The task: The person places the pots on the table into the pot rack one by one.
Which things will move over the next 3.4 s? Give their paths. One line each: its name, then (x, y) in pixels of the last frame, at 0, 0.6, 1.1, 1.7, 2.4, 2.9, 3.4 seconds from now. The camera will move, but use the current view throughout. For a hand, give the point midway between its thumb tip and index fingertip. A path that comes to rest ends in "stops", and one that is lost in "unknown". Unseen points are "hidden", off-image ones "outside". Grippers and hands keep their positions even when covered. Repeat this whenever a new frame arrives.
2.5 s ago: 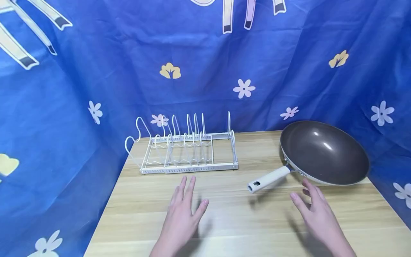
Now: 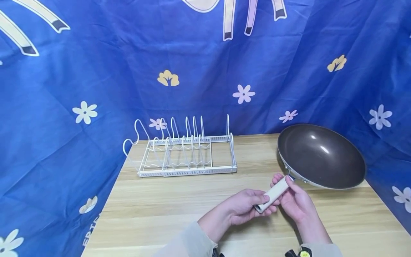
white wok with dark interior and white handle: (320, 157) (327, 158) (338, 146) (323, 140) (318, 125) (308, 118) (291, 106)
left hand: (263, 201) (265, 209) (265, 216) (261, 237) (249, 251) (242, 246) (235, 236)
right hand: (274, 177) (277, 183) (279, 185) (271, 190) (259, 198) (248, 198) (234, 194)

